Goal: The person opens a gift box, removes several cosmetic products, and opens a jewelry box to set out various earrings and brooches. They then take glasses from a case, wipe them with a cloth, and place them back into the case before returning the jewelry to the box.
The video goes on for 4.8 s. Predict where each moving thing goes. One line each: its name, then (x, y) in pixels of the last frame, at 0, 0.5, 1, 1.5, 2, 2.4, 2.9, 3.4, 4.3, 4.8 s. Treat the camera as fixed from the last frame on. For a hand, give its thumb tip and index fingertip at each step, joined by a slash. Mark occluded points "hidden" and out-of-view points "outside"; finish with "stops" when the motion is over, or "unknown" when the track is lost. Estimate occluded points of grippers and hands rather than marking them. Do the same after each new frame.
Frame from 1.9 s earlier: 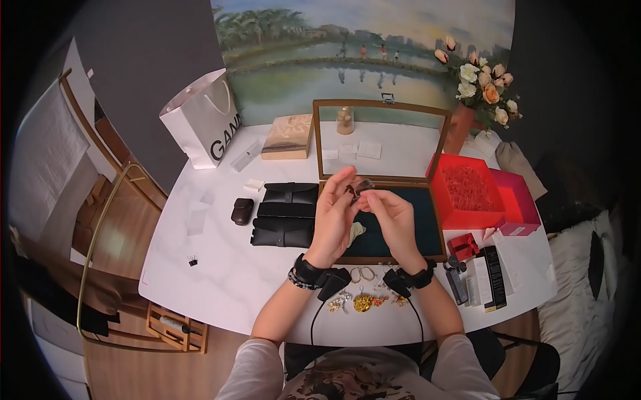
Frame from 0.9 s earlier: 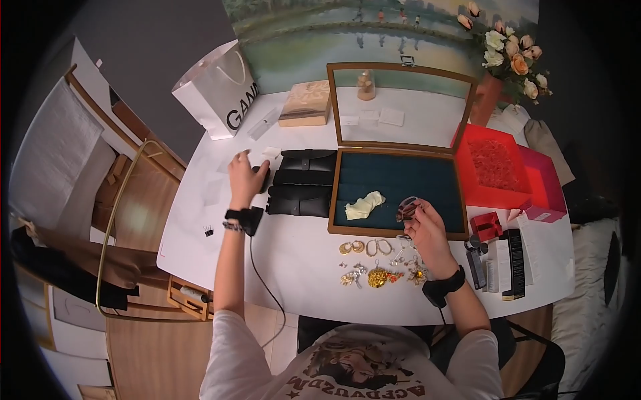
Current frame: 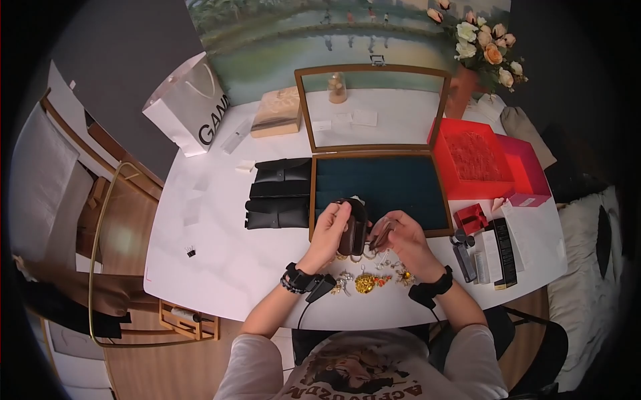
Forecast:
folding glasses: (381, 234) (370, 232) (373, 229) (372, 228) (370, 234) (370, 240) (371, 247) (376, 247) (366, 254) hidden
small brown leather glasses case: (353, 228) (350, 237) (359, 232) (361, 232) (360, 236) (361, 239) (362, 245) (363, 245) (362, 256) (363, 241)
left hand: (351, 207)/(355, 213) (350, 224)/(348, 213) (355, 231)/(357, 212) (376, 259)/(365, 210) (358, 254)/(372, 212) (359, 257)/(374, 216) (357, 258)/(373, 227) (360, 261)/(371, 224) (360, 263)/(373, 233) (370, 263)/(372, 218)
right hand: (390, 230)/(384, 217) (372, 244)/(380, 219) (376, 239)/(386, 218) (379, 236)/(379, 216) (377, 241)/(377, 223) (376, 247)/(377, 231) (376, 258)/(381, 242) (382, 255)/(386, 238) (370, 266)/(372, 251) (370, 266)/(364, 247)

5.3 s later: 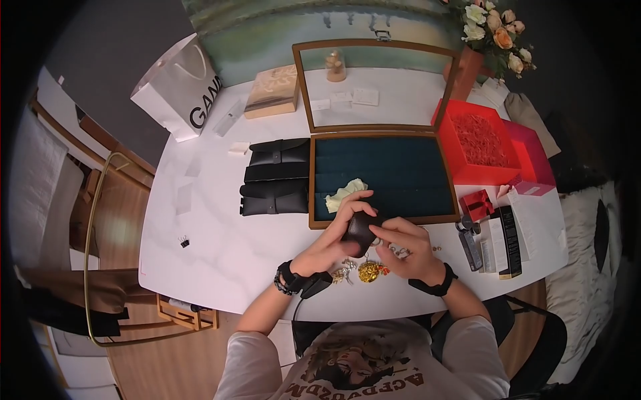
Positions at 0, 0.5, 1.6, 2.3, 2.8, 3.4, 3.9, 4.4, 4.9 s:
small brown leather glasses case: (362, 232) (286, 188) (233, 199) stops
pale yellow cleaning cloth: (346, 194) (346, 194) (272, 161) (235, 171) (238, 166) stops
round gold brooch: (369, 271) (369, 271) (369, 271) (369, 271) (369, 271) (369, 271) (371, 272) (343, 220) (336, 143)
left hand: (367, 241)/(373, 213) (279, 180)/(276, 155) (222, 188)/(225, 175) (221, 183)/(219, 171) (241, 198)/(239, 192) (342, 267)/(339, 256) (373, 281)/(371, 262) (353, 233)/(346, 211) (339, 151)/(335, 134)
right hand: (378, 242)/(372, 225) (398, 214)/(395, 191) (282, 156)/(272, 148) (231, 160)/(234, 163) (373, 213)/(370, 208) (381, 263)/(387, 261) (397, 261)/(403, 255) (392, 269)/(400, 263) (391, 270)/(398, 266)

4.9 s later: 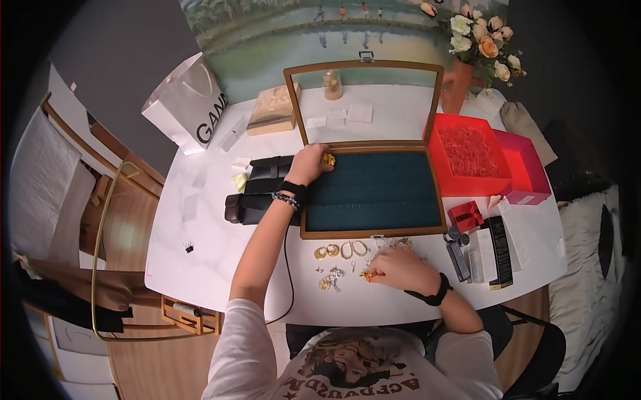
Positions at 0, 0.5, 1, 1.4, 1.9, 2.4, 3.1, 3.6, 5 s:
orange brooch: (369, 275) (369, 244) (344, 158) (348, 161) stops
flower brooch with yellow stone: (395, 273) (395, 273) (395, 273) (395, 273) (395, 273) (394, 271) (394, 230) (377, 160) (381, 159)
silver sprig brooch: (335, 275) (335, 275) (335, 275) (335, 275) (335, 275) (335, 280) (348, 273) (356, 200) (403, 159)
left hand: (330, 168)/(327, 152) (324, 172)/(320, 155) (322, 187)/(319, 174) (320, 182)/(316, 169) (381, 241)/(381, 234) (334, 286)/(334, 273) (346, 274)/(343, 269) (353, 196)/(347, 196) (388, 189)/(378, 162)
right hand: (373, 279)/(381, 275) (372, 252)/(376, 246) (346, 165)/(355, 161) (351, 165)/(357, 161) (394, 222)/(397, 220) (397, 276)/(402, 273) (397, 236)/(399, 230) (376, 162)/(382, 158) (406, 156)/(411, 154)

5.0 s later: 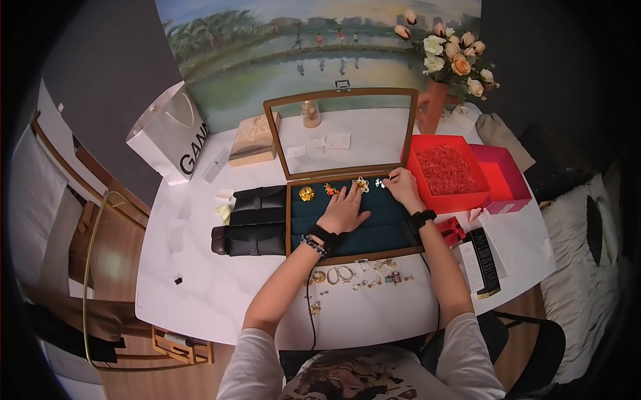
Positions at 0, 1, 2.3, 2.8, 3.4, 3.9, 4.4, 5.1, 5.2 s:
chunky gold hoop earring: (309, 279) (309, 279) (306, 279) (306, 247) (302, 248) (300, 249) (300, 249) hidden hidden
chunky gold hoop earring: (319, 277) (319, 277) (317, 279) (315, 247) (312, 248) (313, 247) (313, 247) hidden hidden
thin oval hoop earring: (333, 276) (333, 276) (333, 276) (333, 276) (333, 276) (333, 274) (333, 268) (332, 243) (332, 243)
thin oval hoop earring: (345, 273) (345, 273) (345, 273) (345, 273) (345, 273) (343, 272) (343, 259) (346, 240) (346, 240)
left hand: (369, 214)/(358, 188) (332, 236)/(330, 230) (304, 288)/(301, 284) (305, 254)/(301, 248) (303, 254)/(299, 248) (328, 287)/(326, 281) (330, 277)/(330, 275) (328, 251)/(329, 249) (330, 251)/(330, 249)
right hand: (385, 180)/(390, 177) (387, 179)/(388, 183) (321, 279)/(324, 278) (318, 252)/(319, 248) (317, 249)/(315, 247) (349, 281)/(352, 280) (348, 269)/(350, 266) (352, 248)/(353, 248) (351, 248)/(352, 247)

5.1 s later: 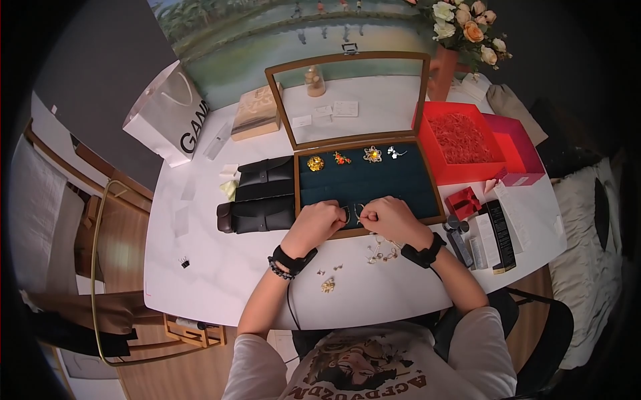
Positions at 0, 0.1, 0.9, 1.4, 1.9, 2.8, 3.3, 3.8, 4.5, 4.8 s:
small gold and pearl brooch: (327, 285) (327, 285) (327, 285) (327, 285) (327, 285) (327, 285) (327, 285) (327, 285) (326, 281) (318, 198)
left hand: (341, 223)/(342, 221) (343, 223)/(343, 220) (342, 221)/(337, 218) (335, 216)/(329, 214) (335, 218)/(331, 214) (344, 225)/(343, 222) (342, 224)/(342, 222) (335, 237)/(332, 230) (330, 283)/(330, 279) (316, 197)/(316, 199)
right hand: (366, 219)/(368, 220) (365, 219)/(367, 218) (355, 222)/(364, 220) (359, 227)/(361, 221) (352, 226)/(359, 225) (362, 208)/(371, 209) (362, 207)/(371, 209) (393, 223)/(397, 225) (373, 251)/(378, 253) (381, 243)/(387, 244)

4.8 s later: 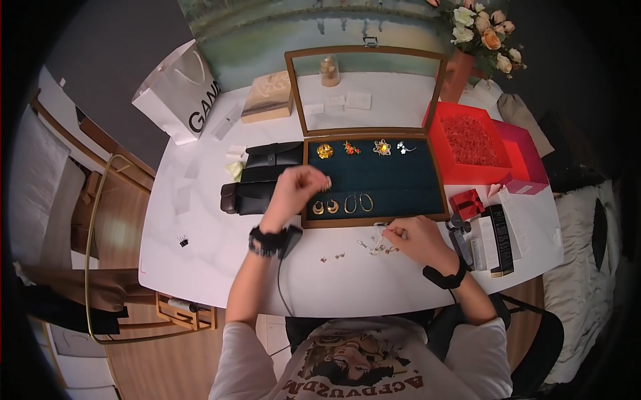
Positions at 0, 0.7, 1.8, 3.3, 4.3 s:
small gold and pearl brooch: (327, 184) (323, 167) (322, 165) (321, 166) hidden
small teal jewelry piece: hidden (408, 245) (343, 162) (342, 166) hidden
left hand: (325, 182)/(325, 184) (325, 163)/(317, 160) (321, 171)/(315, 159) (323, 160)/(316, 153) (356, 173)/(353, 166)
right hand: (386, 233)/(391, 235) (414, 242)/(416, 241) (345, 164)/(347, 159) (342, 166)/(347, 164) (419, 241)/(421, 237)

